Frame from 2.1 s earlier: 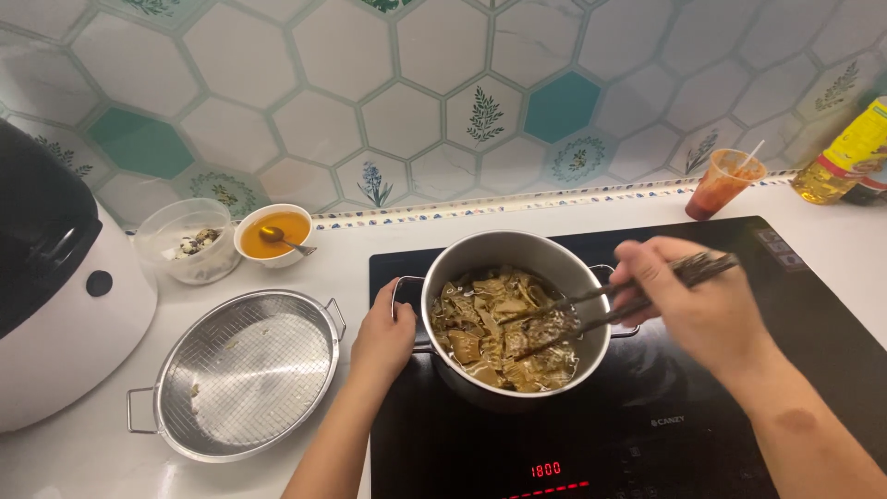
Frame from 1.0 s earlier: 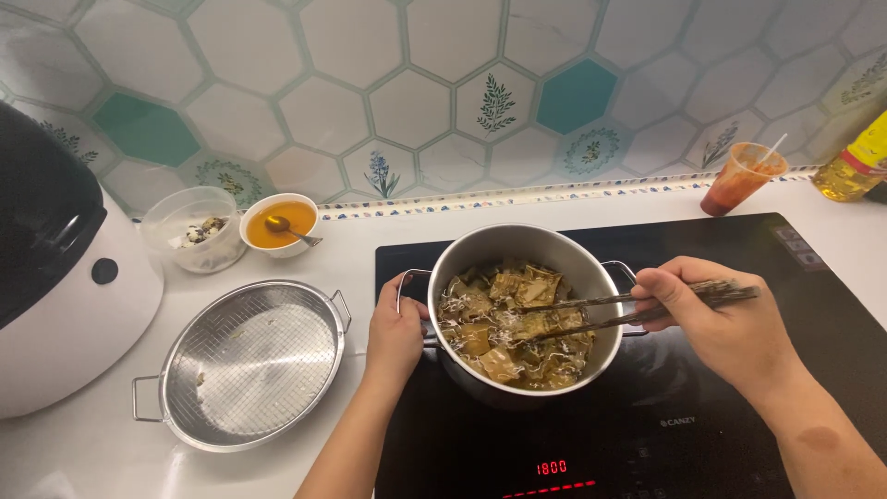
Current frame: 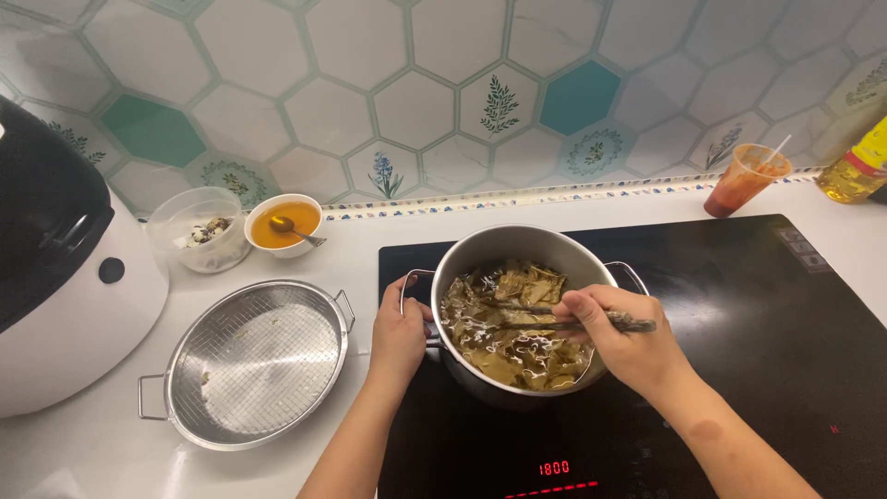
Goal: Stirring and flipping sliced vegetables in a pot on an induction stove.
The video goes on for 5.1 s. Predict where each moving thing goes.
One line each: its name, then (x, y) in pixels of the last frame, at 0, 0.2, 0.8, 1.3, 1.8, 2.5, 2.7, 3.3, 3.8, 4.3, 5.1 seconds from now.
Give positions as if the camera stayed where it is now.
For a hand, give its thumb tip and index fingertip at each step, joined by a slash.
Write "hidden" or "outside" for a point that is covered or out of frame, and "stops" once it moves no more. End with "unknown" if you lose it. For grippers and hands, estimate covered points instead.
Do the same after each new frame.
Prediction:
pair of dark chopsticks: (571, 317) (596, 326) (571, 312) (548, 321) (540, 325) (591, 321) (636, 287) (630, 288) (615, 290) (620, 294) (660, 293)
right hand: (573, 299)/(561, 309) (605, 292)/(589, 310) (579, 296)/(568, 296) (541, 308)/(538, 309) (547, 309)/(537, 312) (601, 288)/(587, 292) (660, 248)/(637, 262) (636, 255)/(618, 271) (616, 268)/(606, 274) (618, 267)/(606, 275) (681, 242)/(659, 276)

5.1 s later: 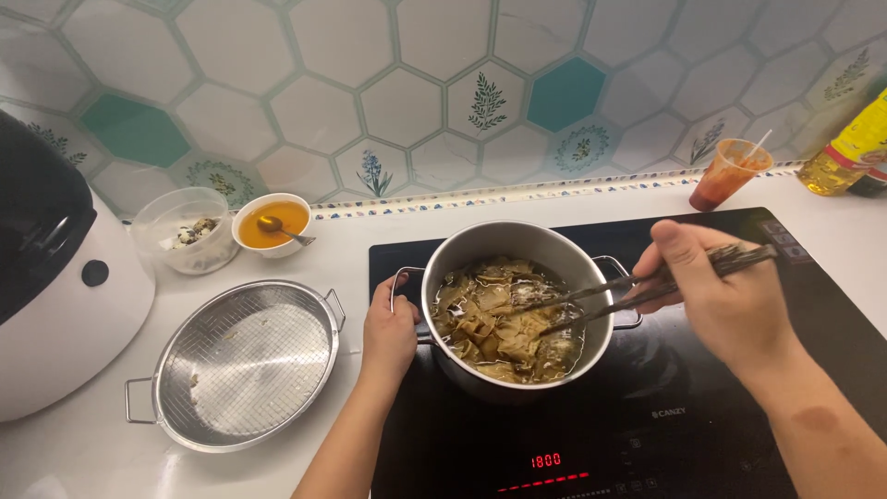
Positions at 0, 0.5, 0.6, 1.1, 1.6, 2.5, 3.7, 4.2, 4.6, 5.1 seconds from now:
pair of dark chopsticks: (644, 284) (649, 285) (642, 286) (645, 278) (585, 317) (602, 296) (562, 327) (559, 287) (552, 314) (555, 307)
right hand: (664, 234)/(644, 268) (646, 255)/(634, 260) (630, 254)/(629, 267) (638, 238)/(631, 260) (584, 304)/(576, 305) (605, 276)/(594, 280) (563, 313)/(557, 318) (570, 262)/(561, 269) (553, 285)/(548, 298) (550, 295)/(552, 302)

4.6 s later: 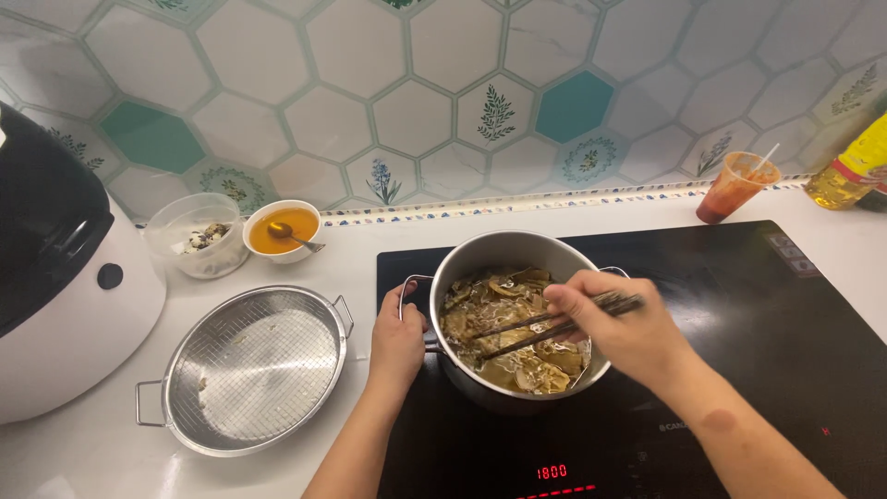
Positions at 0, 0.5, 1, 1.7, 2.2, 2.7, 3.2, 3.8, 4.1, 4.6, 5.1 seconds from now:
pair of dark chopsticks: (557, 323) (560, 316) (595, 276) (605, 301) (627, 276) (640, 278) (613, 290) (616, 297) (603, 295) (598, 291) (566, 310)
right hand: (558, 294)/(553, 307) (555, 304)/(557, 311) (596, 258)/(600, 269) (585, 268)/(593, 287) (627, 243)/(617, 247) (643, 226)/(631, 253) (599, 264)/(598, 276) (617, 273)/(606, 278) (617, 266)/(604, 277) (603, 266)/(593, 270) (563, 296)/(557, 302)

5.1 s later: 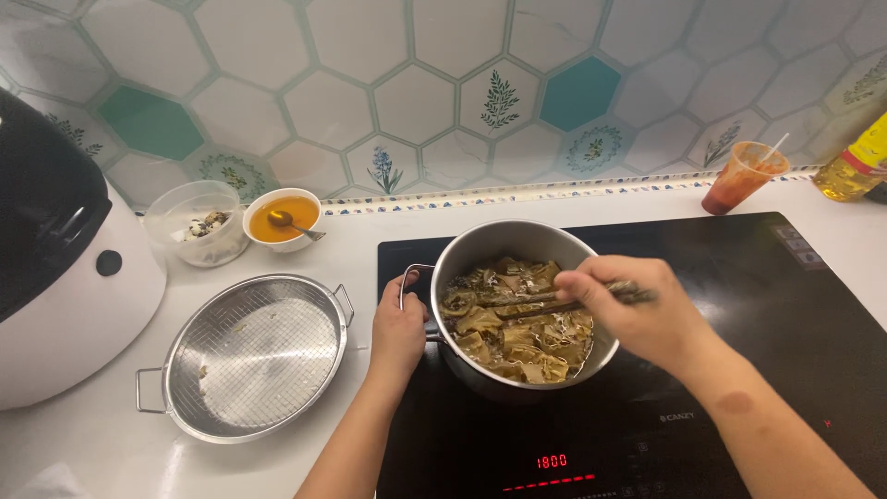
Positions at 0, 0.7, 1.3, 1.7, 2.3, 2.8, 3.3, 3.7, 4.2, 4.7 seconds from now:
pair of dark chopsticks: (571, 299) (608, 275) (618, 284) (618, 318) (613, 319) (640, 301) (634, 315) (648, 291) (636, 297) (602, 312)
right hand: (569, 285)/(562, 290) (622, 243)/(610, 252) (633, 246)/(619, 255) (607, 279)/(613, 300) (617, 286)/(624, 308) (640, 257)/(645, 286) (656, 261)/(639, 287) (657, 254)/(644, 262) (640, 260)/(628, 268) (599, 259)/(600, 293)

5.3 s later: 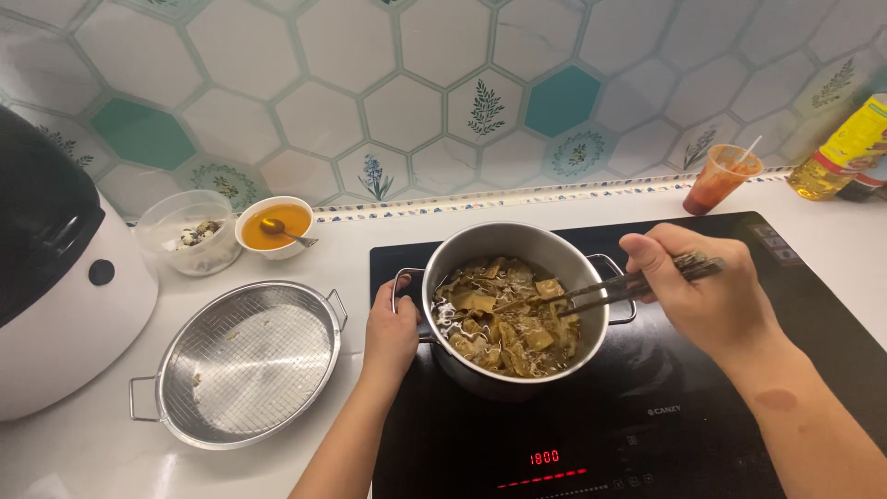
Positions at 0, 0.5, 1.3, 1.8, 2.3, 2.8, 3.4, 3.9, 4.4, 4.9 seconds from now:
pair of dark chopsticks: (631, 284) (614, 300) (597, 288) (585, 292) (571, 321) (557, 293) (573, 277) (604, 273) (617, 275) (607, 284)
right hand: (634, 244)/(628, 254) (605, 268)/(609, 282) (608, 255)/(593, 266) (598, 276)/(590, 278) (573, 295)/(569, 307) (571, 274)/(564, 283) (593, 253)/(585, 267) (607, 246)/(598, 252) (623, 242)/(612, 249) (600, 256)/(589, 262)

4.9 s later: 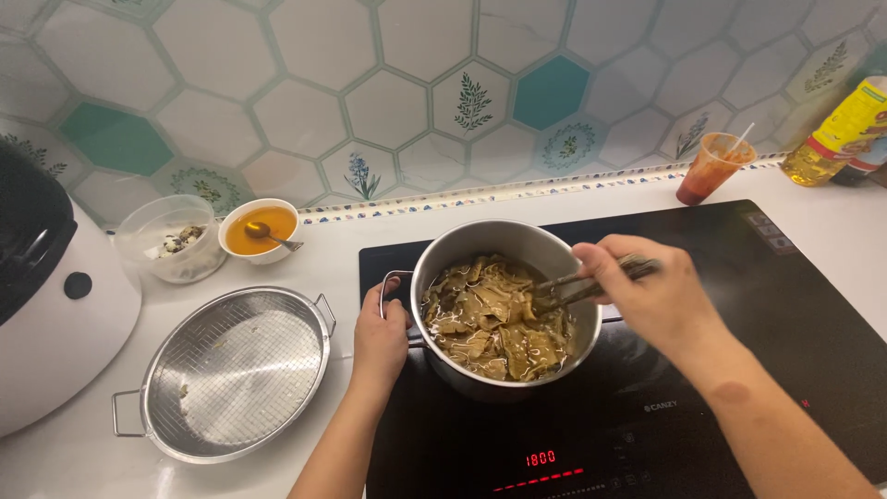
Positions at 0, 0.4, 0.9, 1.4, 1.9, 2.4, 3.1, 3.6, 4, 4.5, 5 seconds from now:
pair of dark chopsticks: (596, 283) (605, 295) (575, 316) (604, 289) (563, 312) (519, 318) (530, 297) (644, 239) (551, 295) (590, 285) (566, 295)
right hand: (587, 254)/(577, 261) (591, 254)/(597, 273) (582, 286)/(573, 287) (607, 262)/(599, 266) (554, 289)/(552, 299) (520, 301)/(522, 309) (524, 297)/(526, 293) (668, 170)/(646, 212) (541, 297)/(540, 292) (587, 256)/(577, 265) (575, 284)/(570, 288)

